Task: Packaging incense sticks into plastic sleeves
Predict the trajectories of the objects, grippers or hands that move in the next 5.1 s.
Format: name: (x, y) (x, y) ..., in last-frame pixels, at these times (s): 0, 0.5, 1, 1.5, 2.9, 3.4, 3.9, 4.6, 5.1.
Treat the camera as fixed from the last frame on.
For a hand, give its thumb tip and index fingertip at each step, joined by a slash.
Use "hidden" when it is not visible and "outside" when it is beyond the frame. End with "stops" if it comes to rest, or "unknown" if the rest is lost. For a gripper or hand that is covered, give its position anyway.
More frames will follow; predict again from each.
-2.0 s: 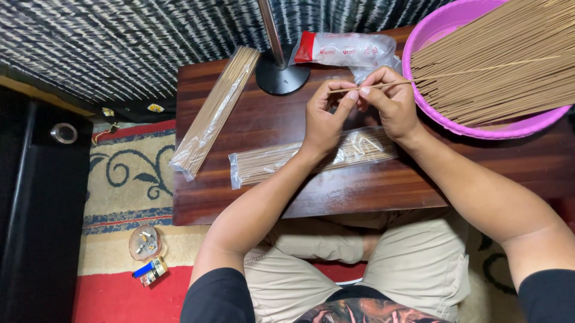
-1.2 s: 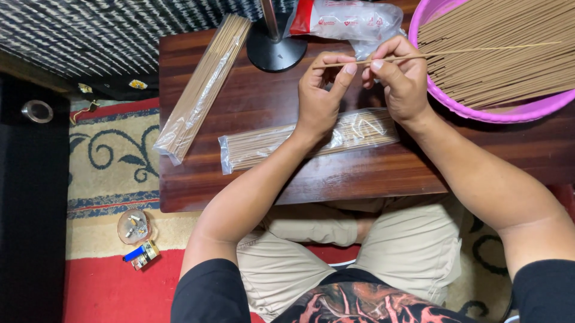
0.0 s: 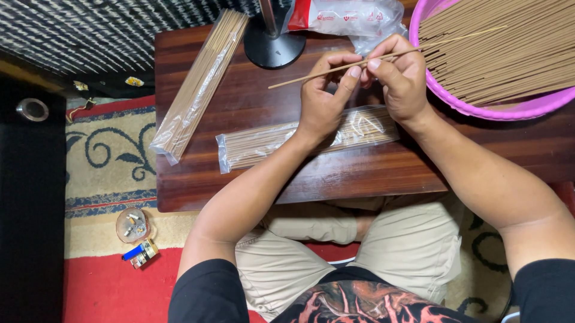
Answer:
thin brown incense stick: (388, 56) (367, 62) (349, 65) (339, 69) hidden (498, 121) (498, 122) (486, 119) (468, 121)
left hand: (357, 69)/(358, 60) (361, 71)/(362, 61) (356, 67)/(357, 62) (355, 65)/(355, 67) (384, 115)/(393, 103) (380, 111)/(390, 104) (387, 135)/(397, 110) (387, 111)/(390, 114) (379, 110)/(386, 106)

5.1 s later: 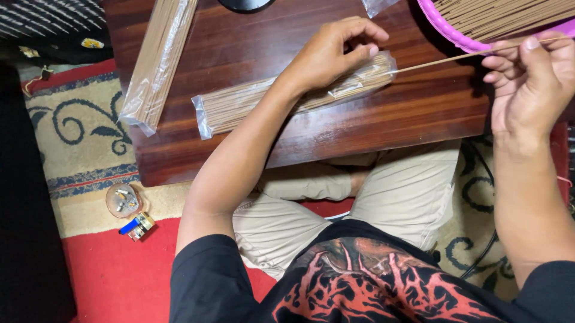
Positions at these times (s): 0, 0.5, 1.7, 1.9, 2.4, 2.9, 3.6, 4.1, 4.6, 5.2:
thin brown incense stick: (474, 54) (404, 71) hidden hidden hidden hidden hidden hidden hidden hidden
clear plastic sleeve of incense sticks: (296, 92) (296, 91) (300, 92) (297, 94) (288, 95) (284, 93) (282, 88) (282, 93) (280, 95) (289, 85)
right hand: (524, 40)/(533, 42) (459, 59)/(473, 58) (397, 54)/(391, 47) (389, 57)/(383, 49) (376, 59)/(373, 48) (375, 64)/(373, 47) (295, 103)/(299, 66) (342, 64)/(342, 39) (335, 69)/(337, 62) (374, 58)/(388, 31)

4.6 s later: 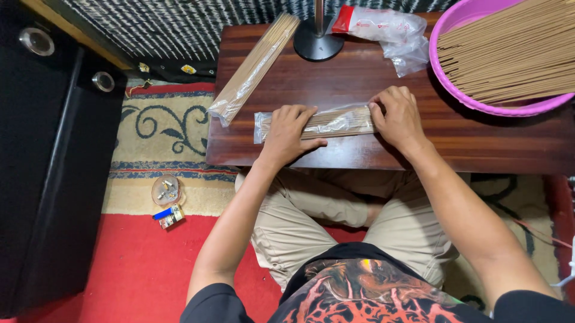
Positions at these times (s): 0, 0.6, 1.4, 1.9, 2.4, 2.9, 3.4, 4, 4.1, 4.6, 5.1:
clear plastic sleeve of incense sticks: (325, 122) (335, 115) (338, 117) (342, 114) (335, 113) stops
left hand: (324, 142)/(315, 109) (332, 132)/(326, 97) (335, 129)/(328, 101) (344, 124)/(335, 92) (464, 59)/(465, 50) (480, 48)/(482, 36) (482, 48)/(490, 40) (481, 50)/(494, 39) (481, 51)/(495, 39) (482, 49)/(488, 38) (488, 42)/(494, 29)
right hand: (371, 107)/(373, 103) (402, 101)/(413, 85) (417, 94)/(416, 87) (428, 86)/(430, 76) (494, 20)/(488, 16) (530, 30)/(519, 23) (525, 33)/(516, 21) (524, 33)/(519, 20) (528, 33)/(518, 25) (531, 30)/(522, 25) (537, 23)/(529, 25)

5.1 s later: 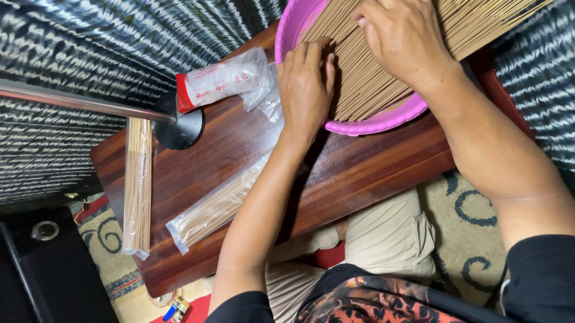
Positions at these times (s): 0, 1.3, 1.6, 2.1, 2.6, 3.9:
thin brown incense stick: hidden (269, 160) (241, 190) (242, 122) (248, 151) (239, 136)
left hand: (329, 58)/(327, 41) (205, 222)/(202, 208) (187, 238)/(187, 225) (180, 156)/(177, 146) (184, 177)/(180, 171) (188, 176)/(181, 168)
right hand: (367, 13)/(361, 18) (230, 230)/(227, 217) (202, 228)/(199, 215) (196, 139)/(203, 130) (201, 162)/(206, 151) (201, 158)/(206, 149)

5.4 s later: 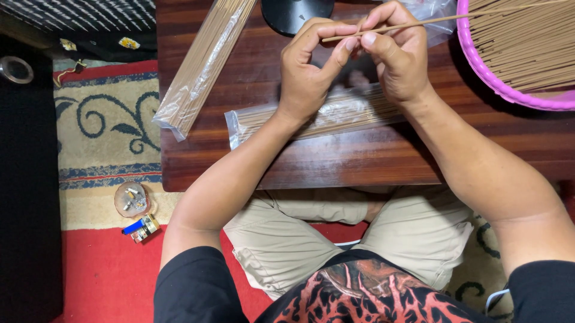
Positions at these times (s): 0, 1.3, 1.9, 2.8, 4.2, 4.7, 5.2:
thin brown incense stick: (449, 18) (423, 18) (406, 23) (389, 26) (277, 46) hidden hidden
left hand: (353, 40)/(355, 32) (349, 39)/(353, 29) (350, 41)/(353, 31) (353, 43)/(353, 29) (343, 39)/(341, 40) unknown
right hand: (363, 35)/(370, 28) (369, 31)/(373, 22) (368, 35)/(373, 25) (376, 30)/(380, 24) unknown

